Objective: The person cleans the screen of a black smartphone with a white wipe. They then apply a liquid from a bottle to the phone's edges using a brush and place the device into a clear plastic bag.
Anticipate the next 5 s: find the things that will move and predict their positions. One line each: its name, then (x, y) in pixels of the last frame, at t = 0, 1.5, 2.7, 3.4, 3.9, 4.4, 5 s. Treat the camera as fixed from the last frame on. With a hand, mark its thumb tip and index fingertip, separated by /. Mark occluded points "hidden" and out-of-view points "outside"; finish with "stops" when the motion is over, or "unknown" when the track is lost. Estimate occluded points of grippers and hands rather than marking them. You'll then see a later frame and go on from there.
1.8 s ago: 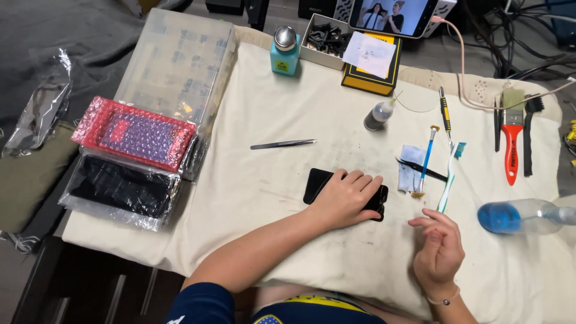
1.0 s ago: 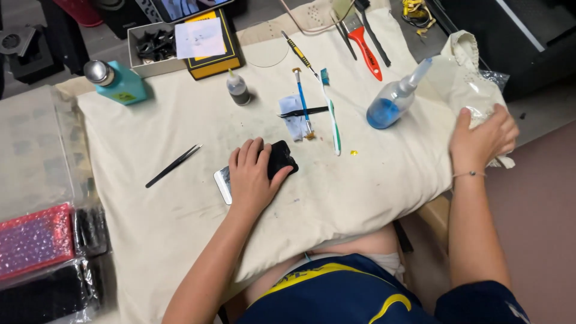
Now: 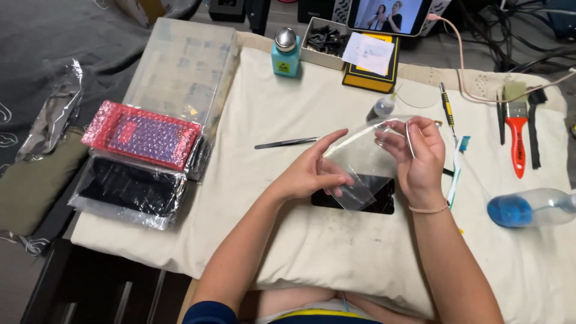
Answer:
black smartphone screen panel: (355, 193) (392, 171) (404, 103) (387, 116) (381, 136) (373, 136) (364, 160)
clear plastic bag: (367, 162) (306, 156) (333, 190) (333, 193) (338, 194) (334, 194) (344, 199)
left hand: (345, 184)/(348, 131) (286, 119)/(287, 123) (347, 157)/(349, 143) (350, 156)/(355, 159) (348, 167)/(352, 142) (344, 162)/(355, 146) (331, 153)/(352, 157)
right hand: (412, 128)/(411, 125) (401, 176)/(399, 172) (402, 124)/(411, 107) (383, 136)/(388, 122) (374, 152)/(384, 143) (370, 152)/(375, 144) (370, 162)/(366, 164)

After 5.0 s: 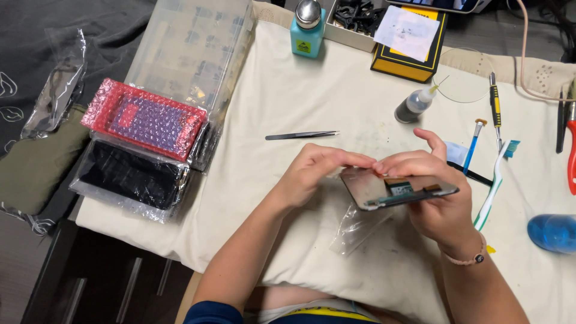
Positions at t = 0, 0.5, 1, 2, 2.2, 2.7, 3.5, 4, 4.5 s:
black smartphone screen panel: (394, 188) (382, 194) (377, 148) (369, 170) (373, 177) (369, 160) (378, 176) (375, 176) (378, 185)
clear plastic bag: (362, 219) (363, 219) (342, 210) (355, 188) (358, 186) (374, 159) (386, 199) (375, 171) (380, 185)
left hand: (351, 164)/(375, 167) (358, 159)/(358, 164) (361, 164)/(367, 157) (356, 190)/(367, 152) (343, 184)/(352, 179) (343, 159)/(349, 162) (345, 166)/(352, 165) (354, 206)/(332, 197) (367, 186)/(366, 176)
right hand: (398, 179)/(392, 179) (386, 181)/(380, 183) (383, 165)/(395, 132) (402, 165)/(403, 159) (414, 166)/(419, 163) (393, 183)/(398, 139) (409, 176)/(409, 166) (405, 166)/(401, 144) (410, 155)/(413, 125)

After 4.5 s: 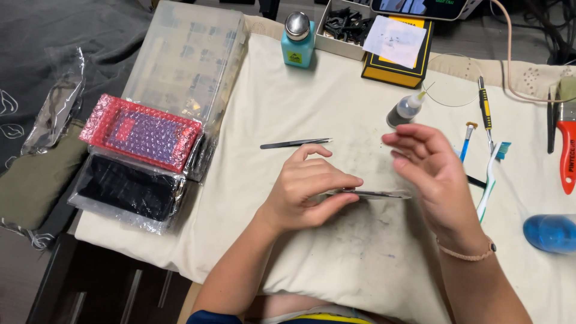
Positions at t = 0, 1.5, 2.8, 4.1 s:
black smartphone screen panel: (367, 193) (122, 203) (125, 196) (125, 196)
clear plastic bag: (369, 193) (122, 207) (124, 203) (124, 203)
left hand: (358, 193)/(356, 184) (115, 211)/(115, 218) (347, 191)/(333, 150) (374, 197)/(373, 160)
right hand: (399, 161)/(401, 132) (375, 152)/(368, 157) (397, 189)/(427, 156) (395, 200)/(401, 168)

